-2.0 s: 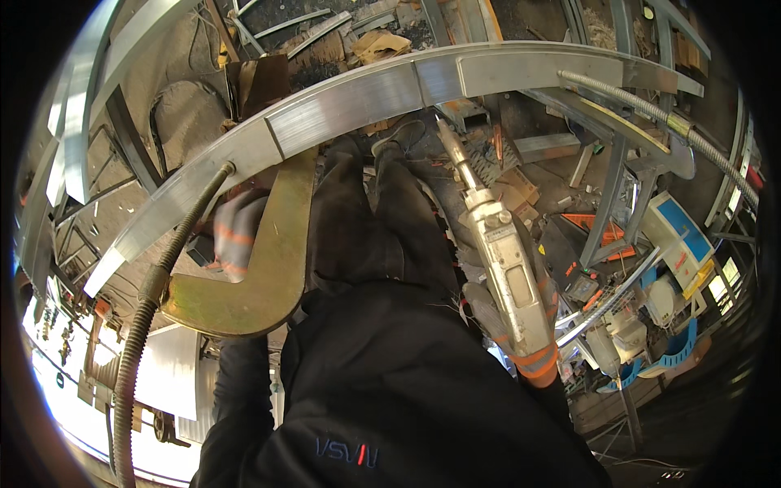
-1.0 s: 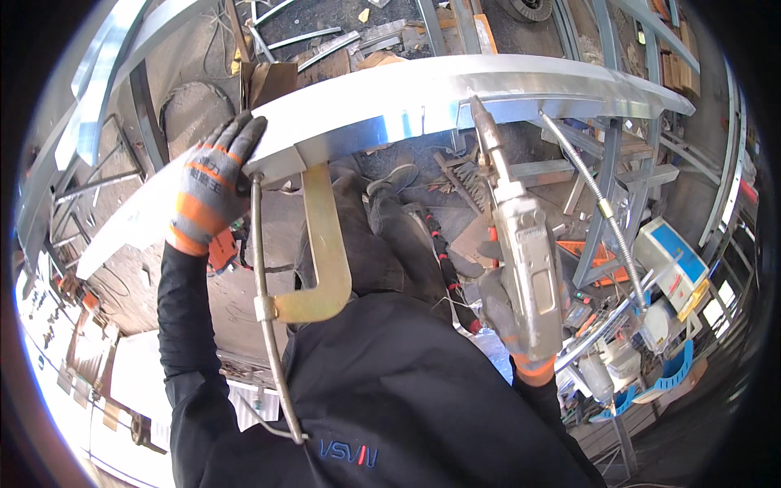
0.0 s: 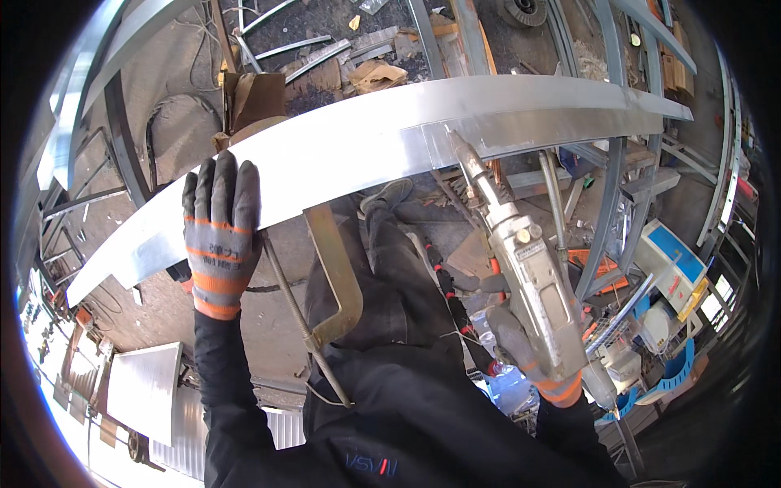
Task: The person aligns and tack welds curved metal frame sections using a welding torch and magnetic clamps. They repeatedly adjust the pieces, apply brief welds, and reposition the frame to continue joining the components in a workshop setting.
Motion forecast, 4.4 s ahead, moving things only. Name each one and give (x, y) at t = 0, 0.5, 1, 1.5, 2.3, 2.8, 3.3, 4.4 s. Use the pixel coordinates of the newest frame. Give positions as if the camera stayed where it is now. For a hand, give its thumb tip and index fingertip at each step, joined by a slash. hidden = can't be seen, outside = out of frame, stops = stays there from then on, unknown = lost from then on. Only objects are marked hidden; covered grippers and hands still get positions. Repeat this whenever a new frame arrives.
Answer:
silver handheld laser welding torch: (528, 268) (512, 273) (500, 275) stops
left hand: (240, 213)/(248, 161) (246, 208)/(248, 170) (246, 209)/(248, 175) stops
right hand: (485, 338)/(515, 266) (491, 315)/(493, 267) (513, 323)/(479, 271) (529, 315)/(483, 269) (505, 312)/(494, 265) (549, 313)/(499, 269) (470, 327)/(495, 256) (515, 317)/(496, 263)

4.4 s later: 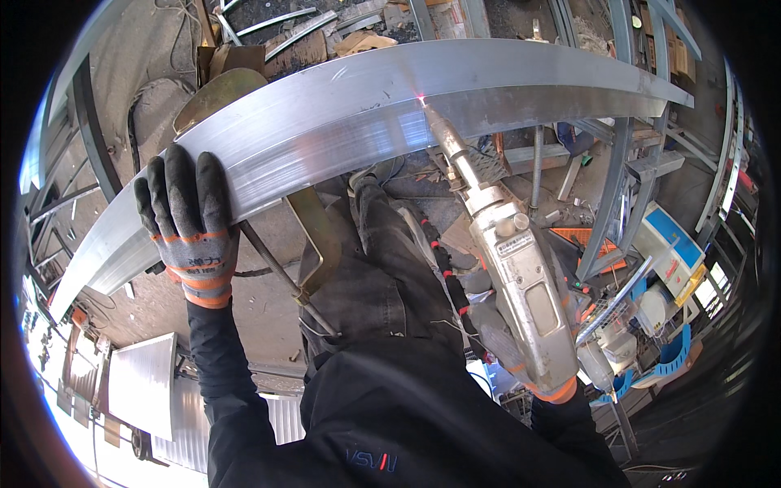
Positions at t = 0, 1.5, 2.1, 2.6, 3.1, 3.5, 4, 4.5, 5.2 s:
silver handheld laser welding torch: (514, 253) (516, 252) (515, 257) (515, 260) (513, 266) (511, 269) (511, 272) (510, 277) (505, 282)
left hand: (218, 192)/(209, 151) (209, 182)/(202, 150) (207, 178)/(206, 149) (206, 177)/(206, 147) (205, 175)/(205, 147) (208, 173)/(202, 146) (229, 173)/(198, 136) (220, 173)/(198, 135) (200, 183)/(200, 140)
right hand: (529, 309)/(504, 243) (554, 305)/(493, 276) (551, 310)/(487, 282) (555, 312)/(490, 285) (556, 314)/(489, 290) (553, 315)/(486, 292) (553, 316)/(485, 296) (555, 316)/(485, 299) (563, 308)/(493, 281)

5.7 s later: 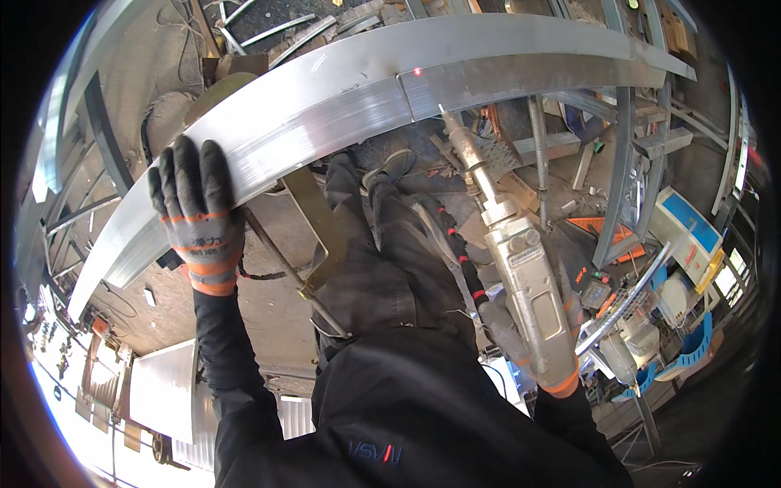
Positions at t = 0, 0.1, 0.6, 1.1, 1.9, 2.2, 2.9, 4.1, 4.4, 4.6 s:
silver handheld laser welding torch: (522, 262) (539, 262) (554, 310) (551, 301) (516, 194) (462, 115) (448, 63) (454, 66) stops
curved metal frame section with clamps attached: (399, 76) (396, 72) (379, 40) (370, 14) outside outside (361, 5) stops
left hand: (212, 184)/(211, 138) (216, 185)/(211, 135) (205, 160)/(206, 106) (196, 140)/(180, 96) (177, 91)/(186, 62) (174, 81)/(175, 71) (163, 98)/(163, 57) (165, 90)/(156, 58) stops
right hand: (553, 304)/(510, 255) (594, 313)/(528, 255) (510, 356)/(540, 332) (492, 345)/(552, 302) (451, 283)/(489, 219) (429, 197)/(430, 128) (529, 92)/(443, 76) (535, 109)/(457, 85) stops

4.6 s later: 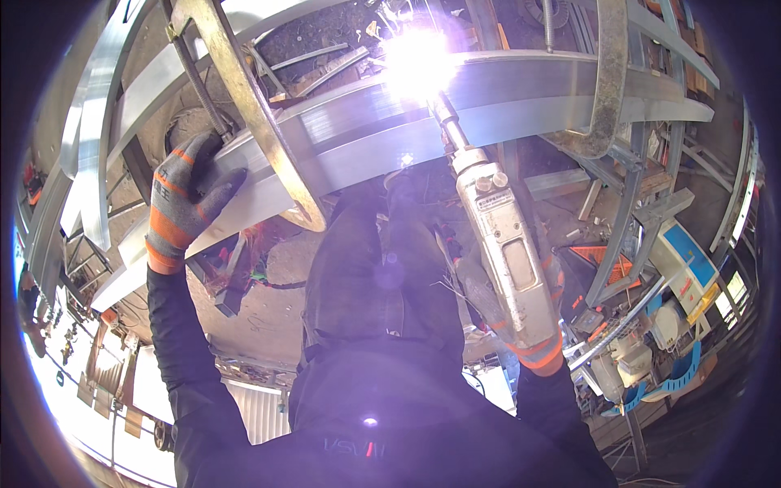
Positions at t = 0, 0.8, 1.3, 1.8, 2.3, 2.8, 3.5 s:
silver handheld laser welding torch: (498, 216) (501, 223) (501, 227) (502, 232) (502, 238) (501, 242) (501, 246)
right hand: (547, 262)/(497, 232) (550, 266)/(495, 239) (550, 267)/(493, 241) (549, 270)/(489, 246) (550, 273)/(488, 251) (550, 275)/(484, 253) (548, 284)/(483, 248)

